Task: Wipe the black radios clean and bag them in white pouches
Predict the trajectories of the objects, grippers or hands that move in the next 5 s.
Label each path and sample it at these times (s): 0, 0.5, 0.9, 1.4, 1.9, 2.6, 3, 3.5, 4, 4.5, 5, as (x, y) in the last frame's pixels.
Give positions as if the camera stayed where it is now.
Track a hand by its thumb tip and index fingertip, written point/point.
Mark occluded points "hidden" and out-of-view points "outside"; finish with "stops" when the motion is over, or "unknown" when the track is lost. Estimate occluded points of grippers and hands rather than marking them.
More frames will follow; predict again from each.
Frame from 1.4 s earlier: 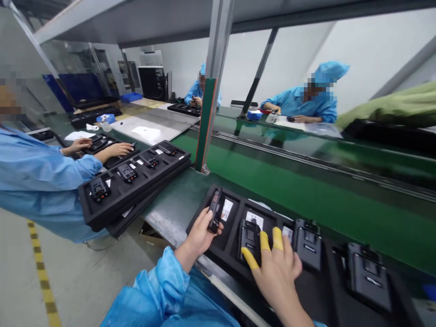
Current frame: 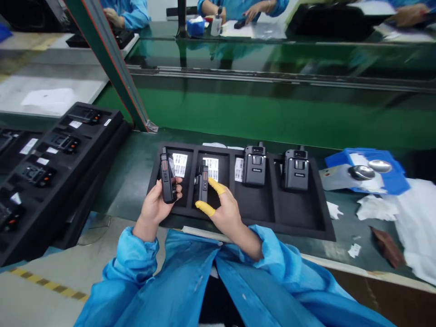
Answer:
black radio: (167, 177) (168, 179) (177, 191) (185, 197) (154, 183) (195, 192) (199, 193) (198, 193) (187, 182) (172, 174) (177, 155)
black radio: (202, 183) (206, 181) (228, 192) (227, 196) (227, 195) (238, 197) (239, 199) (238, 199) (234, 187) (247, 192) (280, 193)
left hand: (163, 176)/(174, 177) (165, 179)/(172, 179) (187, 196)/(175, 189) (191, 198)/(185, 191) (153, 180)/(157, 169) (206, 221)/(181, 170) (211, 224)/(185, 172) (210, 223)/(185, 172) (172, 172)/(192, 176) (175, 170)/(177, 165) (176, 156)/(174, 158)
right hand: (197, 201)/(206, 179) (197, 192)/(205, 174) (220, 205)/(226, 187) (220, 206)/(223, 191) (227, 207)/(227, 179) (245, 200)/(226, 179) (245, 202)/(227, 182) (245, 202)/(230, 186) (237, 187)/(235, 180) (249, 189)/(243, 181) (277, 201)/(275, 193)

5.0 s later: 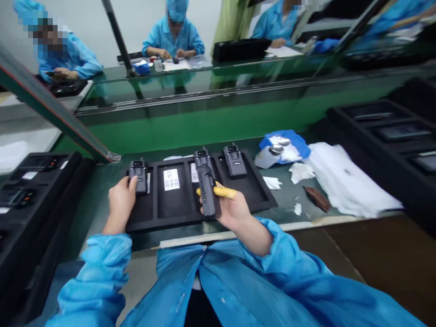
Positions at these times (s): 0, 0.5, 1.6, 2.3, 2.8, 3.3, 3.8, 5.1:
black radio: (206, 184) (220, 191) (221, 184) (218, 190) (171, 171) (175, 169) (179, 167) (179, 167)
black radio: (234, 161) (234, 161) (234, 161) (234, 161) (234, 161) (234, 161) (235, 161) (248, 199)
small white wipe: (272, 183) (272, 183) (212, 205) (247, 189) (264, 185) (265, 186) (280, 148) (256, 184)
left hand: (136, 179)/(136, 181) (223, 207)/(210, 193) (217, 202)/(213, 186) (216, 202)/(214, 186) (168, 171)/(172, 170) unknown
right hand: (211, 191)/(209, 186) (230, 193)/(222, 170) (230, 206)/(216, 204) (261, 193)/(251, 185) (273, 189)/(268, 193) (274, 189)/(268, 193) (295, 153)/(283, 155) (279, 187)/(258, 175)

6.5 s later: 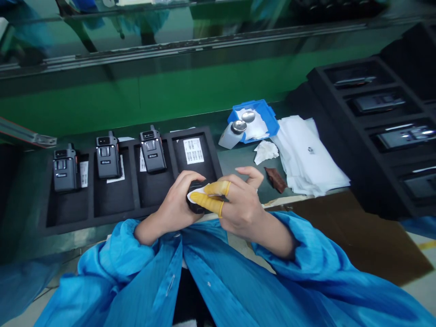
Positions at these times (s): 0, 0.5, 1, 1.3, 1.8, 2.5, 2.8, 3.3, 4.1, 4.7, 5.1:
black radio: (153, 151) (153, 151) (153, 151) (153, 151) (153, 151) (153, 151) (153, 151) (153, 151) (157, 151) (164, 186) (166, 187)
black radio: (198, 197) (195, 194) (198, 190) (197, 192) (197, 195) (196, 196) (194, 192) (195, 141) (189, 142) stops
small white wipe: (194, 194) (193, 187) (201, 180) (199, 182) (195, 194) (194, 192) (217, 190) (230, 182) (224, 185) (165, 177) (162, 184)
left hand: (203, 205)/(206, 182) (202, 202)/(203, 180) (203, 200)/(202, 178) (202, 199)/(202, 179) (202, 202)/(204, 181) (201, 202)/(204, 180) (198, 200)/(203, 178) (206, 147)/(181, 115) (162, 150)/(137, 124) (163, 196)/(169, 171) (167, 196)/(171, 171)
right hand: (219, 196)/(197, 201) (214, 193)/(195, 196) (221, 191)/(211, 197) (221, 189)/(207, 192) (219, 196)/(192, 198) (217, 194)/(189, 193) (225, 188)/(211, 188) (238, 185)/(226, 178) (232, 187)/(220, 179) (185, 179)/(162, 175) (183, 187)/(156, 191)

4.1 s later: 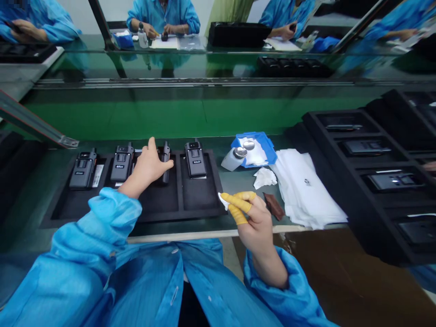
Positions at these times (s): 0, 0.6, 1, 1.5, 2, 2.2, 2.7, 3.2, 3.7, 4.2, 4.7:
black radio: (166, 163) (167, 194) (167, 194) (167, 192) (170, 190) stops
small white wipe: (223, 201) (171, 185) (168, 192) (167, 182) (180, 188) (172, 183) (187, 187) (242, 153) (239, 151) (171, 182) (180, 185)
left hand: (170, 162)/(153, 137) (166, 203)/(176, 181) (169, 204)/(177, 181) (170, 200)/(176, 180) (170, 201)/(176, 179) (171, 201)/(177, 179) (168, 203)/(176, 180) (167, 202)/(175, 180) (168, 201)/(175, 180) (171, 202)/(176, 181) (173, 201)/(177, 180)
right hand: (230, 204)/(220, 194) (188, 190)/(169, 183) (186, 197)/(162, 197) (182, 191)/(165, 189) (194, 198)/(184, 203) (190, 192)/(177, 194) (200, 186)/(185, 181) (249, 160)/(244, 159) (248, 158)/(241, 157) (183, 189)/(173, 194) (192, 196)/(185, 207)

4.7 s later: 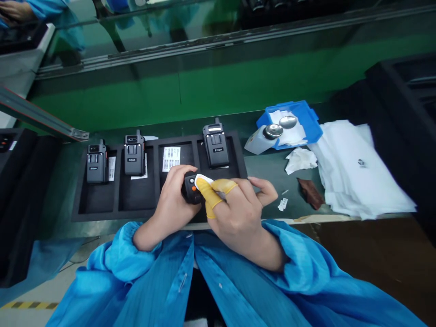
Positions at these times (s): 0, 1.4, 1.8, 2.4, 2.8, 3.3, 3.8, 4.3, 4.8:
black radio: (134, 154) (133, 148) (133, 161) (133, 185) (137, 187) (139, 187) (137, 188) (140, 189) (141, 190)
black radio: (192, 187) (176, 152) stops
small white wipe: (201, 180) (215, 184) (215, 175) (137, 173) (128, 183) (131, 178) (152, 173) (130, 186) (149, 177)
left hand: (193, 196)/(197, 173) (142, 147)/(126, 133) unknown
right hand: (217, 193)/(209, 204) (226, 187)/(215, 186) (222, 177)/(208, 171) (151, 174)/(133, 170) (152, 182)/(117, 184) (149, 180)/(136, 185) (164, 181)/(156, 185) (151, 187)/(126, 190) (163, 177)/(138, 176)

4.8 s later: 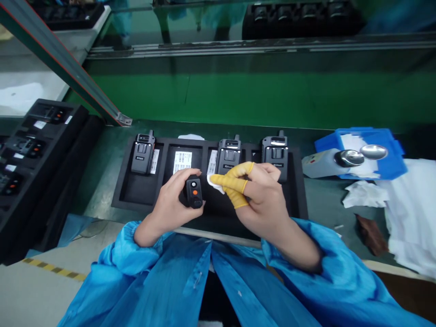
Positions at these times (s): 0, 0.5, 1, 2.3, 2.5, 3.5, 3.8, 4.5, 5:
black radio: (143, 153) (143, 153) (143, 153) (153, 147) (148, 153) hidden hidden (144, 180) (142, 181)
black radio: (193, 192) (193, 190) (191, 189) (182, 148) stops
small white wipe: (213, 182) (193, 186) (228, 194) (236, 190) (237, 190) (232, 176) (185, 169) (123, 175) (136, 167)
left hand: (197, 197)/(201, 173) (196, 198)/(200, 172) (196, 195)/(197, 171) (171, 135)/(153, 125) (157, 141)/(136, 131) unknown
right hand: (227, 186)/(204, 179) (217, 191)/(189, 191) (237, 195)/(223, 194) (247, 198)/(231, 186) (247, 195)/(231, 185) (237, 182)/(224, 173) (197, 178)/(180, 168) (147, 176)/(112, 178) (148, 168)/(127, 169)

